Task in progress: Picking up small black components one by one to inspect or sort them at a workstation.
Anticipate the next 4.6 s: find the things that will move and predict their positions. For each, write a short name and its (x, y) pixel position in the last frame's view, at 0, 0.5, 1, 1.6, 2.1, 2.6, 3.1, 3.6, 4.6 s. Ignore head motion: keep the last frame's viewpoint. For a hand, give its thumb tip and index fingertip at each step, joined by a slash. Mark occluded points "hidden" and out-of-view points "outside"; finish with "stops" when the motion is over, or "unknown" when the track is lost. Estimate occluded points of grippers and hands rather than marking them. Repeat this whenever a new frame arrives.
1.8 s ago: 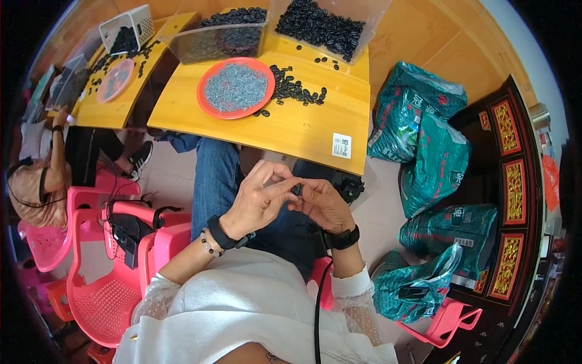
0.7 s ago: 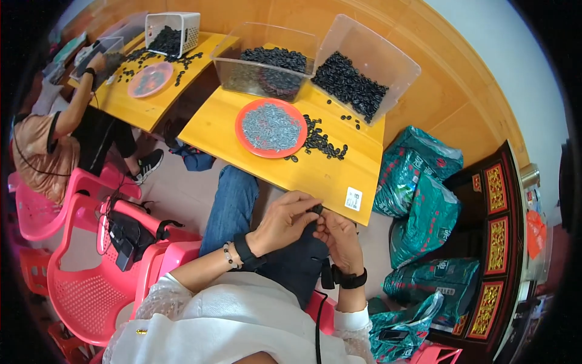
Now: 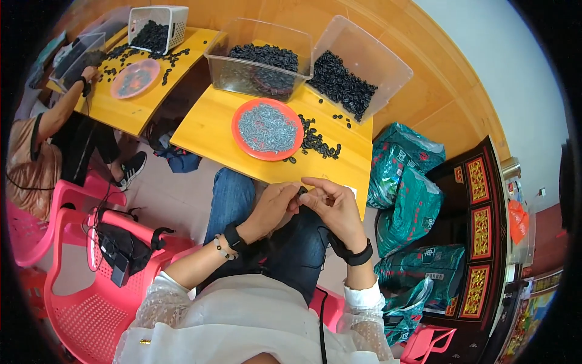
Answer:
black oval plastic component: (303, 191) (297, 152) hidden hidden hidden hidden hidden hidden hidden
small black plastic insert: hidden hidden hidden hidden hidden (303, 157) (305, 158) (307, 159) (343, 211)
left hand: (296, 183)/(301, 202) (275, 173)/(283, 194) (286, 177)/(291, 198) (294, 189)/(295, 195) (282, 197)/(283, 193) (285, 186)/(289, 177) (289, 193)/(290, 189) (284, 186)/(287, 182) (317, 175)/(315, 170)
right hand: (304, 197)/(302, 188) (306, 148)/(296, 151) (331, 67)/(317, 64) (321, 174)/(319, 173) (305, 156)/(303, 154) (309, 164)/(306, 160) (309, 162)/(312, 162) (311, 162)/(311, 161) (346, 215)/(345, 213)

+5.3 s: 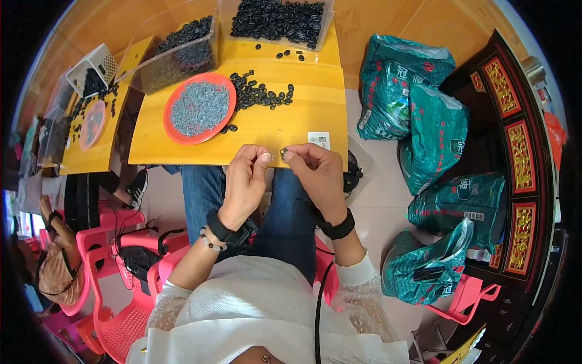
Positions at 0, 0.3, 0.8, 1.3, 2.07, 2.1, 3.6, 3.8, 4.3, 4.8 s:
small black plastic insert: (284, 152) (279, 157) (282, 162) (288, 163) (283, 169) (283, 169) (292, 164) (293, 160) (287, 167) (283, 172)
black oval plastic shell: (233, 127) (233, 127) (233, 127) (233, 127) (233, 127) (233, 127) (260, 148) (263, 152) (271, 173) (269, 179)
tiny metal spring: (272, 157) (272, 159) (278, 164) (280, 167) (280, 170) (280, 170) hidden (292, 167) (281, 172) (278, 176)
left hand: (266, 155)/(264, 156) (267, 159)/(264, 162) (273, 165)/(269, 168) (274, 166)/(270, 171) (276, 170)/(273, 174) (275, 170)/(272, 174) (260, 154)/(260, 144) (265, 160)/(263, 145) (272, 183)/(272, 163) (270, 188)/(271, 169)
right hand: (288, 156)/(287, 153) (285, 161)/(285, 158) (287, 166)/(289, 162) (292, 167)/(294, 164) (289, 172)/(290, 168) (289, 172)/(290, 168) (297, 167)/(295, 165) (298, 164)/(295, 161) (292, 172)/(290, 168) (289, 178)/(289, 174)

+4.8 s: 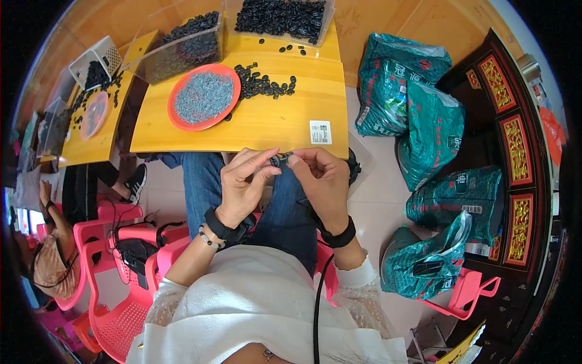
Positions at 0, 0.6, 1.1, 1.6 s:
small black plastic insert: (287, 156) (293, 150) (300, 145) (296, 152)
black oval plastic shell: (275, 161) (282, 162) (288, 163) (282, 166)
tiny metal spring: (283, 159) (289, 155) (298, 149) (294, 156)
left hand: (275, 171)/(276, 151) (286, 168)/(286, 159) (282, 166)/(288, 155) (278, 172)/(282, 158)
right hand: (293, 160)/(294, 158) (301, 154)/(294, 150) (308, 149)/(301, 144) (305, 156)/(296, 152)

